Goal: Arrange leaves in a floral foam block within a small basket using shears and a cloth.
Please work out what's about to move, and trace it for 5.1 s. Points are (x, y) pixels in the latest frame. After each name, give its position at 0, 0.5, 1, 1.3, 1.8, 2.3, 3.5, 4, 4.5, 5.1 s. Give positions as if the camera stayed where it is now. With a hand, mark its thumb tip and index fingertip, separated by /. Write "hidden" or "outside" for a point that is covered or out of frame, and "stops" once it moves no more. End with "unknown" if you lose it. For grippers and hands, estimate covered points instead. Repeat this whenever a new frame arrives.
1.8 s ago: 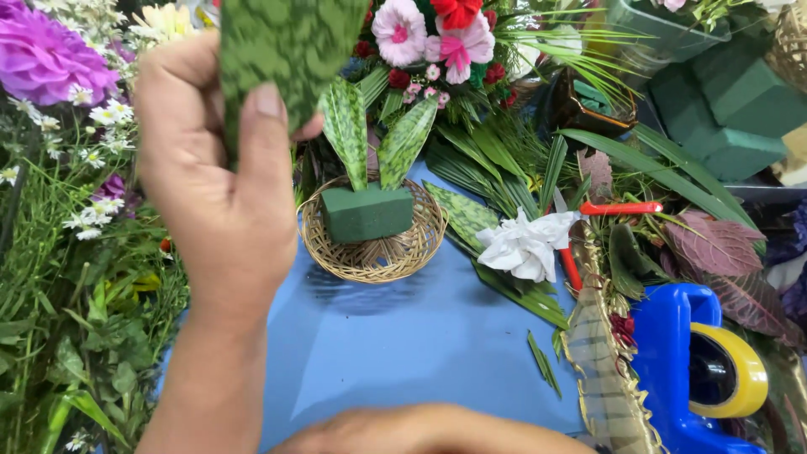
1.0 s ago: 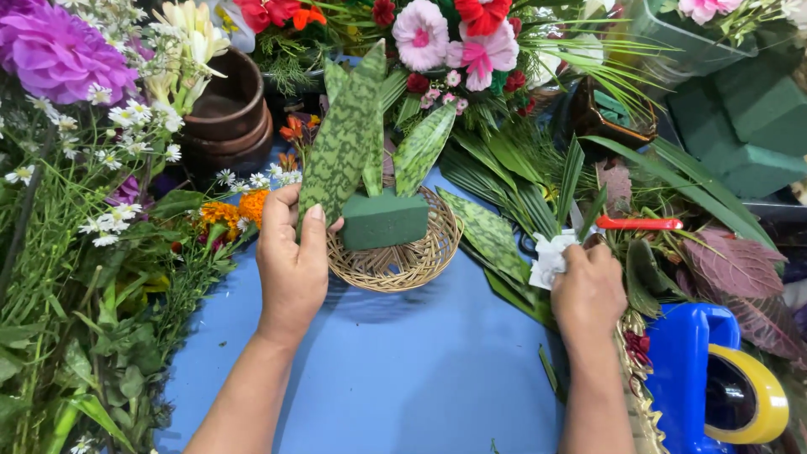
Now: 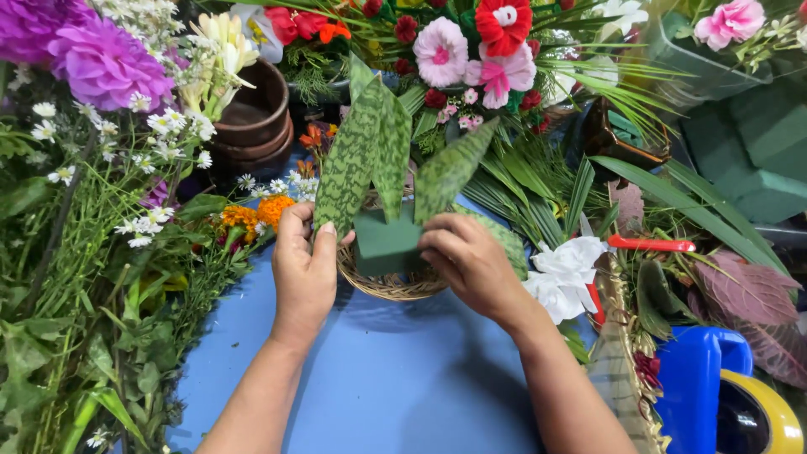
large mottled snake plant leaf: (349, 164) (346, 163) (330, 174) (332, 199) (343, 217) (281, 193) (299, 214) (298, 216) (294, 215) (351, 228)
green foam block with two leaves: (388, 241) (390, 245) (388, 245) (388, 245) (388, 245) (388, 245) (397, 247) (398, 247) (398, 247) (417, 245)
left hand: (325, 227)/(326, 210) (339, 226)/(334, 210) (306, 234)/(317, 203) (340, 236)/(326, 215) (322, 245)/(321, 187) (313, 235)/(290, 204) (340, 237)/(328, 231) (338, 243)/(326, 231) (334, 237)/(330, 226) (364, 255)/(367, 257)
right hand: (422, 251)/(420, 244) (419, 263)/(423, 261) (415, 261)/(416, 249) (416, 261)/(416, 248) (416, 260)/(414, 249) (417, 260)/(415, 249) (418, 260)/(418, 249) (417, 259)/(417, 249) (418, 259)/(417, 248) (506, 236)/(509, 225)

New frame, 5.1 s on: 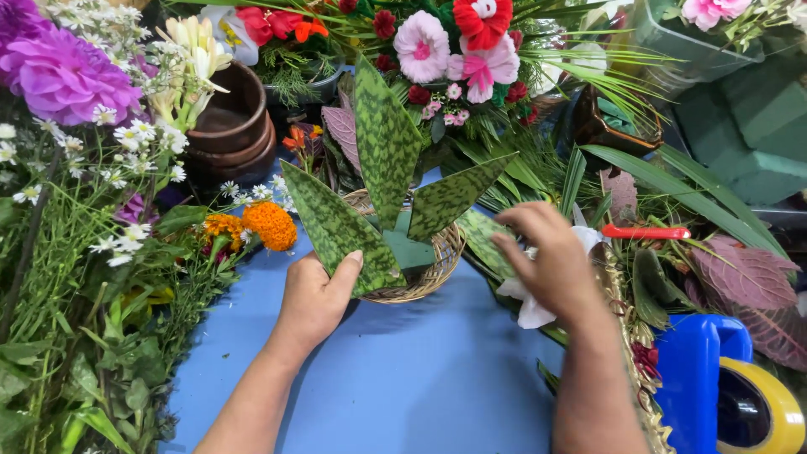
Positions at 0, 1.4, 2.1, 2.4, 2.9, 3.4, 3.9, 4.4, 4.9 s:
large mottled snake plant leaf: (338, 232) (336, 230) (335, 230) (337, 229) (341, 230) (339, 230) (338, 228) (336, 227) (325, 195)
small mottled snake plant leaf: (483, 240) (483, 240) (483, 240) (483, 240) (483, 240) (478, 243) (550, 201) (389, 267) (333, 256)
crumpled white cloth: (536, 298) (563, 275) (556, 293) (559, 289) (563, 303) stops
left hand: (352, 259)/(356, 261) (355, 256)/(337, 283) (352, 259)/(356, 262) (352, 258)/(355, 261) (351, 264)/(353, 268) (351, 263)/(353, 269) (350, 259)/(352, 264) (347, 253)/(355, 265) (305, 247)/(343, 284)
right hand: (495, 233)/(497, 221) (579, 288)/(588, 286) (566, 312)/(570, 295) (575, 298)/(582, 287) (521, 255)/(535, 240) (500, 237)/(500, 222) (588, 211)/(595, 198) (439, 263)/(443, 245) (396, 253)/(394, 245)

